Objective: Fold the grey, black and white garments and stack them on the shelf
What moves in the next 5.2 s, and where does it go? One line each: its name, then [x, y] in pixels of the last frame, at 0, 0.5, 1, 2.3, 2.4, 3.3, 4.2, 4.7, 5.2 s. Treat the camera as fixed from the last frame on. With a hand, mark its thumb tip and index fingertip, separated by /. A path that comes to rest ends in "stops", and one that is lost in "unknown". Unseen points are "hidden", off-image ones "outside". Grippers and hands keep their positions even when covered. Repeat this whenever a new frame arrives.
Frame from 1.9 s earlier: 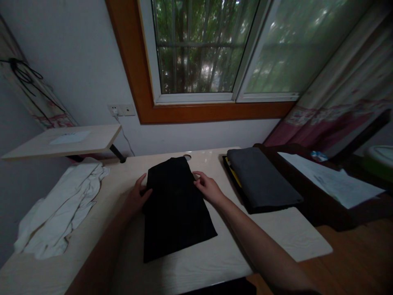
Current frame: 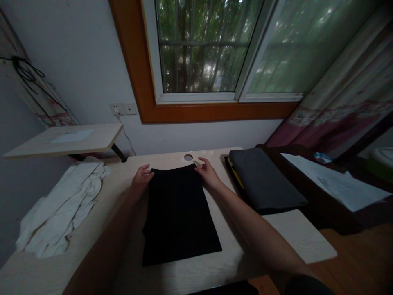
black garment: [179, 213] [179, 212] [179, 213] [179, 213] [179, 213] [179, 213] [178, 207] [175, 184] [172, 183]
left hand: [154, 173]/[149, 166] [161, 176]/[163, 167] [170, 188]/[170, 176] [147, 190]/[150, 183] [147, 190]/[150, 182] [157, 205]/[151, 187] [157, 200]/[151, 182] [156, 174]/[148, 159] [155, 200]/[145, 176]

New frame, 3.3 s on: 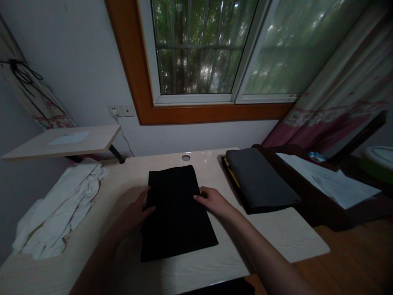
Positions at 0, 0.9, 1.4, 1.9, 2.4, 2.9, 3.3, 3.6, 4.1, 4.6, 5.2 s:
black garment: [176, 212] [175, 207] [172, 184] [169, 183] [171, 185] [170, 184] [173, 189] [173, 186] [173, 185] [174, 197] [174, 197]
left hand: [155, 205]/[149, 187] [154, 199]/[148, 182] [154, 174]/[145, 159] [152, 200]/[143, 176] [154, 185]/[143, 173] [150, 183]/[143, 170] [154, 179]/[145, 167] [155, 175]/[147, 162] [151, 174]/[146, 167] [152, 185]/[151, 181] [148, 183]/[148, 175]
right hand: [194, 197]/[199, 198] [197, 195]/[194, 181] [193, 167]/[193, 161] [192, 191]/[190, 178] [192, 184]/[194, 171] [192, 175]/[194, 165] [195, 183]/[193, 172] [192, 174]/[194, 167] [194, 175]/[196, 170] [194, 184]/[195, 179] [192, 176]/[194, 175]

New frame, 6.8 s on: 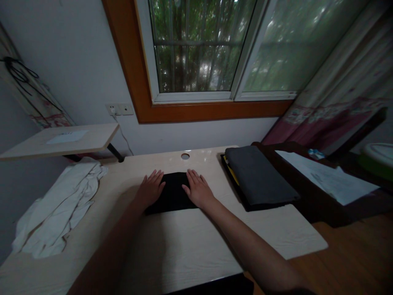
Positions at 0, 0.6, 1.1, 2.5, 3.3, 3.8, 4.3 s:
left hand: [164, 183]/[164, 174] [143, 185]/[146, 177] [144, 181]/[146, 176] [152, 185]/[156, 178] [166, 190]/[166, 177] [150, 192]/[152, 180] [140, 192]/[145, 181]
right hand: [184, 186]/[186, 173] [203, 181]/[201, 172] [204, 179]/[201, 176] [201, 181]/[195, 176] [177, 188]/[174, 177] [189, 186]/[188, 174] [201, 180]/[196, 175]

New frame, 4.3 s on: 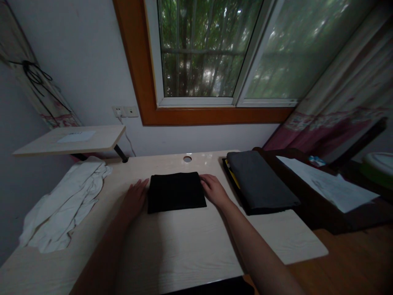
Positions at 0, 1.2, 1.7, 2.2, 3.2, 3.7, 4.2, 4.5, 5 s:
black garment: [176, 192] [176, 192] [176, 192] [176, 192] [176, 192] [176, 192] [175, 197] [167, 205] [168, 205]
left hand: [143, 192]/[148, 181] [150, 192]/[151, 182] [151, 193]/[151, 182] [149, 193]/[151, 182] [150, 193]/[151, 183] [154, 197]/[159, 194] [151, 191]/[156, 186] [145, 187]/[142, 177] [147, 186]/[138, 174]
right hand: [203, 182]/[199, 177] [200, 183]/[197, 179] [200, 184]/[197, 179] [200, 184]/[197, 179] [201, 184]/[197, 179] [201, 184]/[198, 181] [195, 191]/[198, 194] [190, 199]/[197, 205] [187, 203]/[186, 201]

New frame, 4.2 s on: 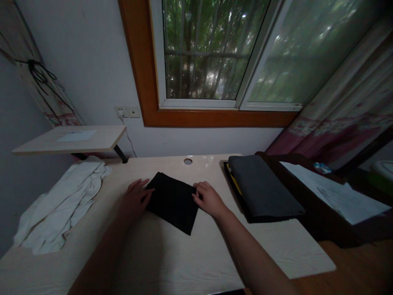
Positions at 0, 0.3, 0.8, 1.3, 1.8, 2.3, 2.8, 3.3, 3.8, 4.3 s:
black garment: [173, 202] [165, 210] [166, 210] [168, 209] [180, 211] [179, 213] [178, 210] [244, 184] [262, 182] [262, 182]
left hand: [150, 194]/[154, 189] [144, 189]/[140, 179] [145, 189]/[137, 176] [158, 191]/[142, 175] [168, 195]/[154, 176] [166, 194]/[156, 177] [161, 192]/[154, 177] [163, 192]/[158, 178] [164, 193]/[163, 183] [164, 194]/[166, 187]
right hand: [194, 195]/[197, 198] [189, 204]/[196, 210] [186, 208]/[185, 206] [186, 200]/[184, 199] [190, 194]/[192, 176] [191, 196]/[199, 177] [189, 198]/[186, 190] [246, 168]/[243, 161] [267, 169]/[264, 167] [270, 167]/[273, 158]

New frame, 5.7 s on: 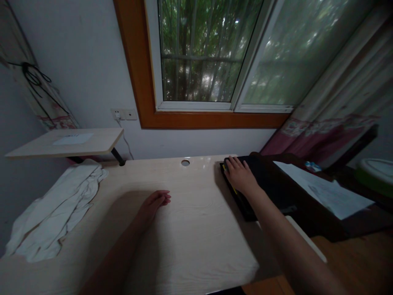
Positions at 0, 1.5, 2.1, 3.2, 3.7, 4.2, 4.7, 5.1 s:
white garment: [58, 208] [58, 208] [107, 193] [160, 199] [161, 198] [164, 198] [161, 202] [165, 199]
right hand: [226, 171]/[224, 161] [197, 196]/[192, 188] [197, 195]/[192, 188] [221, 181]/[220, 179] [220, 179]/[219, 176] [193, 202]/[190, 190] [217, 184]/[215, 182] [224, 182]/[231, 179]

